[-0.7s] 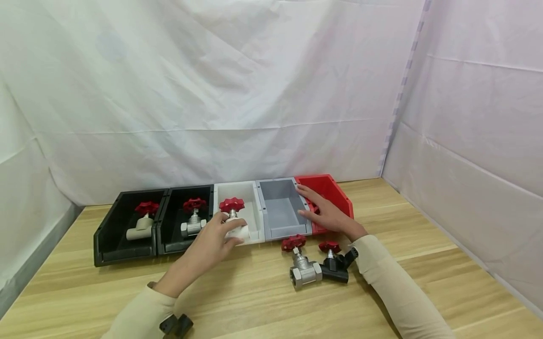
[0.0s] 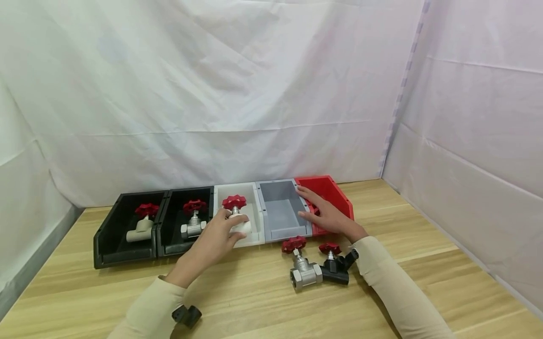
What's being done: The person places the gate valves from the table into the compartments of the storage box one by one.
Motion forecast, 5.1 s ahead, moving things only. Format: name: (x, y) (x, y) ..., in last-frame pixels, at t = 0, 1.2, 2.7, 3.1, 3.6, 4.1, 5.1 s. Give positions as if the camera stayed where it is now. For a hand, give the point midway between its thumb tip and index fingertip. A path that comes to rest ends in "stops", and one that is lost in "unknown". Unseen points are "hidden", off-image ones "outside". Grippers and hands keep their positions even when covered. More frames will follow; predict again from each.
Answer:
left hand: (247, 229) (248, 221) (252, 225) (251, 228) (250, 228) (247, 224) (219, 229)

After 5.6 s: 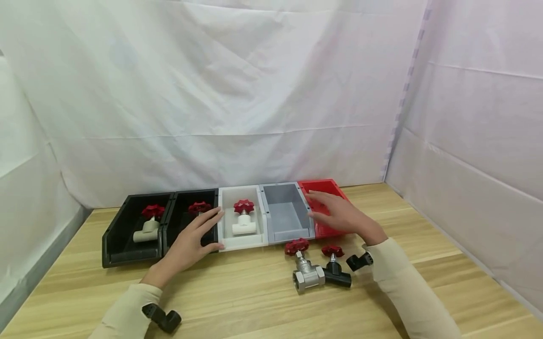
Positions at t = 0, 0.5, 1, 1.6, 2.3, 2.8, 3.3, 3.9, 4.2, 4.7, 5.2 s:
right hand: (308, 208) (293, 245) (296, 262) (303, 275) (302, 276) (300, 278) (300, 280) (301, 284) (299, 285) stops

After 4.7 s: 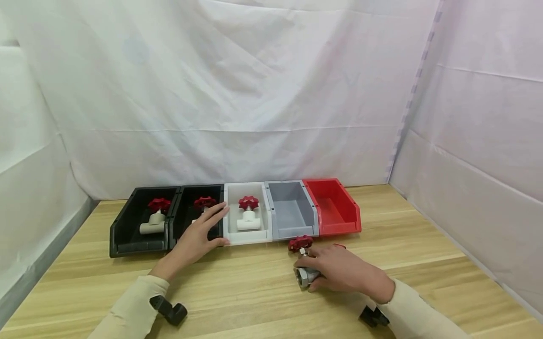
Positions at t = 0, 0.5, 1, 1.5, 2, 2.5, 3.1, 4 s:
silver metal gate valve with red handwheel: (305, 263) (302, 261) (300, 260) (299, 256) (298, 244) (298, 225) (298, 208) (286, 202)
right hand: (302, 281) (300, 280) (300, 281) (299, 277) (299, 267) (298, 245) (298, 228) (286, 217)

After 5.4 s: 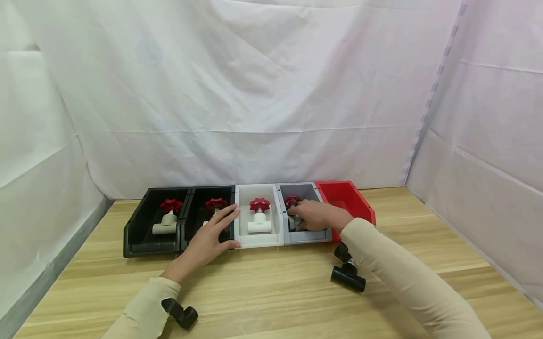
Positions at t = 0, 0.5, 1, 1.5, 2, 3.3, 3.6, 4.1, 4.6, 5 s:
black plastic gate valve with red handwheel: (350, 269) (350, 269) (350, 269) (350, 269) (350, 269) (348, 269) (349, 264) (351, 258) stops
right hand: (292, 226) (295, 228) (294, 227) (294, 227) (304, 230) (336, 279) (344, 279) (347, 270) stops

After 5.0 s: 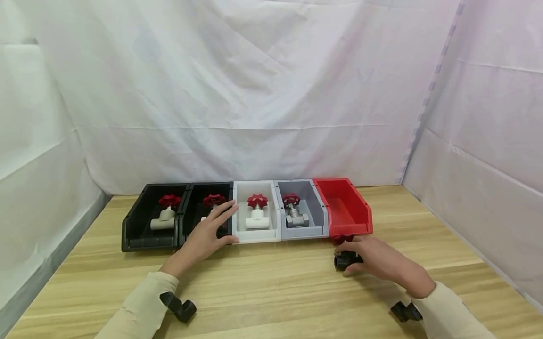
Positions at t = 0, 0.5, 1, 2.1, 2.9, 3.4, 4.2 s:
black plastic gate valve with red handwheel: (347, 254) (347, 253) (347, 253) (346, 252) (350, 235) (348, 217) (343, 206)
right hand: (342, 266) (343, 267) (343, 269) (342, 267) (348, 250) (344, 232) (340, 218)

